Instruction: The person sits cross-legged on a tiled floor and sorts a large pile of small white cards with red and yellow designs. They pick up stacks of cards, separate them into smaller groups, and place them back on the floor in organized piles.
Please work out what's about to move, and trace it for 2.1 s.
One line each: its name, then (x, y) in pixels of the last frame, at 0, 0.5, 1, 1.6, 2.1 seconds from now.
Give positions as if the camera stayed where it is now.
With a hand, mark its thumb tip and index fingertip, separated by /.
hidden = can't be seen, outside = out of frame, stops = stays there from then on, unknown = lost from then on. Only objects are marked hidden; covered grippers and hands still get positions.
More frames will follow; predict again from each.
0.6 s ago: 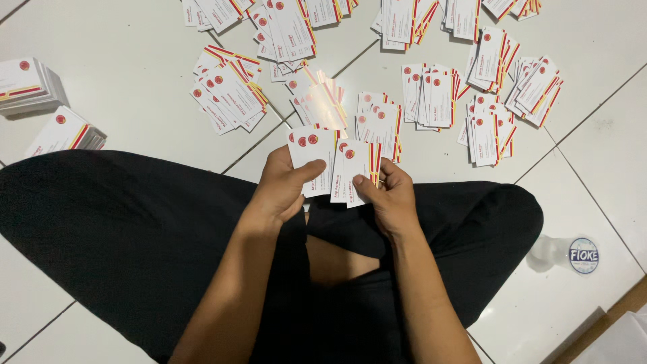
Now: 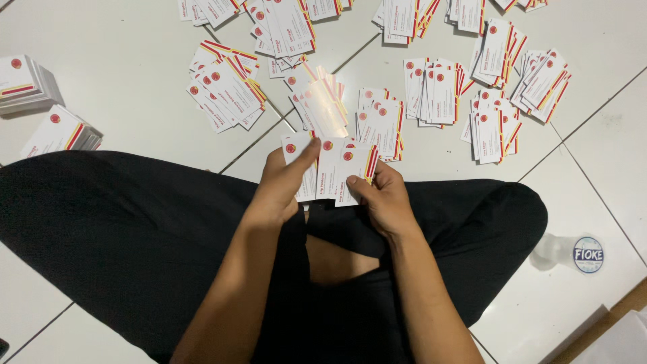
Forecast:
stack of white cards with red and yellow design: (300, 162) (220, 144) (288, 159) (303, 162) (302, 162)
small bunch of white cards with red and yellow design: (348, 171) (281, 167) (325, 171) (350, 168) (351, 168)
left hand: (325, 134)/(324, 142) (216, 119)/(232, 123) (323, 158)/(315, 150) (335, 156)/(328, 149) (337, 162)/(328, 151)
right hand: (342, 174)/(348, 165) (307, 171)/(297, 164) (321, 186)/(317, 170) (345, 160)/(344, 155) (355, 160)/(354, 154)

